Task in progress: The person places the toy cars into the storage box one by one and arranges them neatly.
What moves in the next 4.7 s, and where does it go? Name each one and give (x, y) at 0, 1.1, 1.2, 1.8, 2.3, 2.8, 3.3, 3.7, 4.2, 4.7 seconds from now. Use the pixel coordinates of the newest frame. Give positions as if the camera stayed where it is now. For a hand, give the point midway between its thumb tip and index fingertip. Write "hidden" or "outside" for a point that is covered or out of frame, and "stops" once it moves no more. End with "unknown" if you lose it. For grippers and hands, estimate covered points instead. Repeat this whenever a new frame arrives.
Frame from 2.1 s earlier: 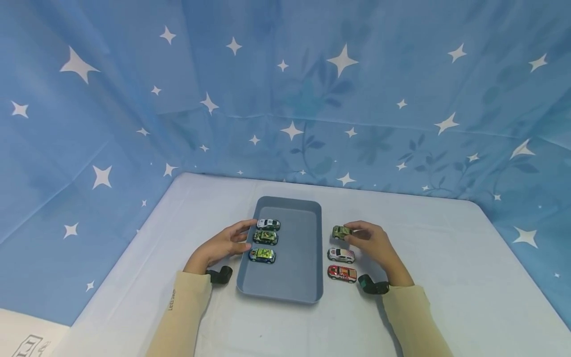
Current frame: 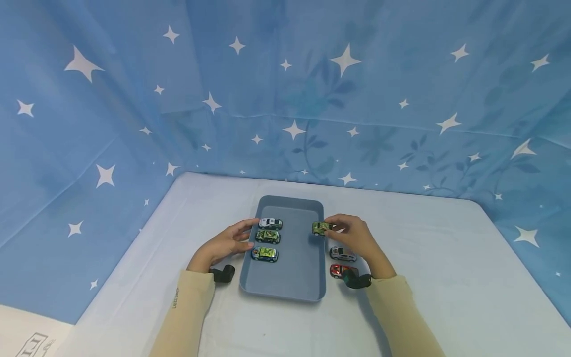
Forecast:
olive green toy car: (322, 229) (312, 225) (311, 226) (305, 224) (302, 225) (297, 223) stops
right hand: (329, 228) (319, 226) (318, 227) (312, 225) (308, 225) (303, 224) (302, 227) (302, 227) (303, 223) (308, 219)

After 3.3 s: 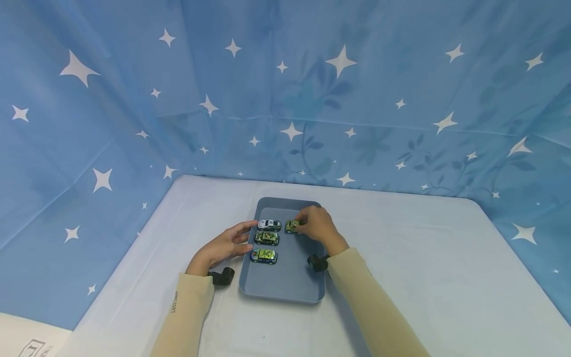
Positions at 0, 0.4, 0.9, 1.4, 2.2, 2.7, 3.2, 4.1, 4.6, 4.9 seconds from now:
right hand: (300, 228) (300, 228) (302, 224) (307, 220) (317, 221) (324, 226) (329, 232) (338, 240) (343, 244) (346, 245)

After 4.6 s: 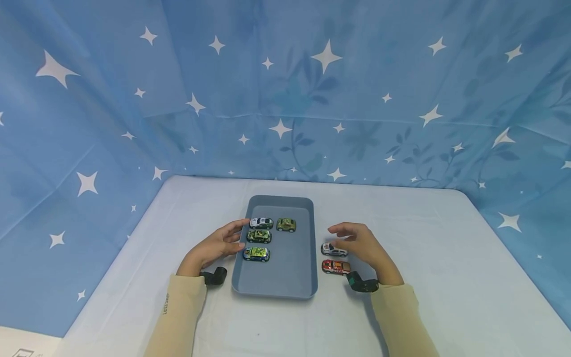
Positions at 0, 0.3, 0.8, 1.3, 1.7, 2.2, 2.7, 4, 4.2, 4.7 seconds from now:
right hand: (334, 239) (337, 240) (337, 243) (339, 249) (338, 251) (340, 252) (339, 252) (340, 244) (338, 245) (333, 245)

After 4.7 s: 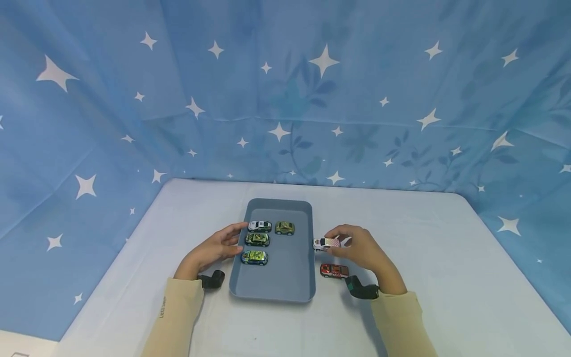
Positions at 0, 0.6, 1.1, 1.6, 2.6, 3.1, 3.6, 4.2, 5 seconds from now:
white and pink toy car: (327, 244) (322, 243) (316, 244) (311, 243) (296, 240) (292, 237) (288, 237) (287, 239) (285, 241)
right hand: (332, 248) (328, 246) (322, 246) (315, 245) (301, 243) (298, 240) (294, 240) (292, 241) (289, 244)

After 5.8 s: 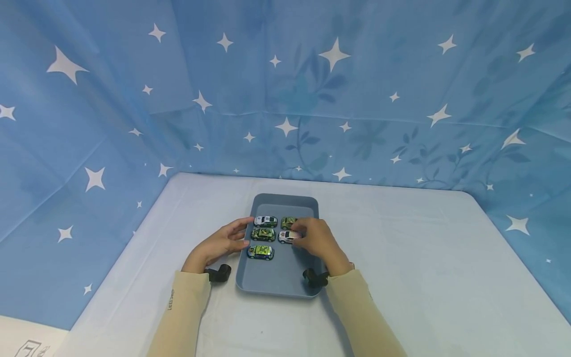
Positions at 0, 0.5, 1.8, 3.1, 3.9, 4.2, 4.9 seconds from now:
right hand: (297, 237) (297, 233) (317, 233) (335, 243) (342, 258) (343, 262) (345, 271)

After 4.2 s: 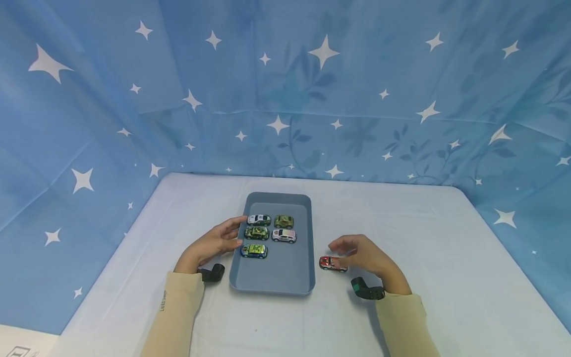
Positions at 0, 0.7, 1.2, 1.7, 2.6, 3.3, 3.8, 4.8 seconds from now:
red toy car: (334, 263) (333, 262) (333, 260) (334, 255) (325, 250) (309, 247) (301, 249) (287, 247)
right hand: (336, 259) (338, 267) (338, 264) (339, 259) (329, 252) (314, 249) (307, 250) (292, 250)

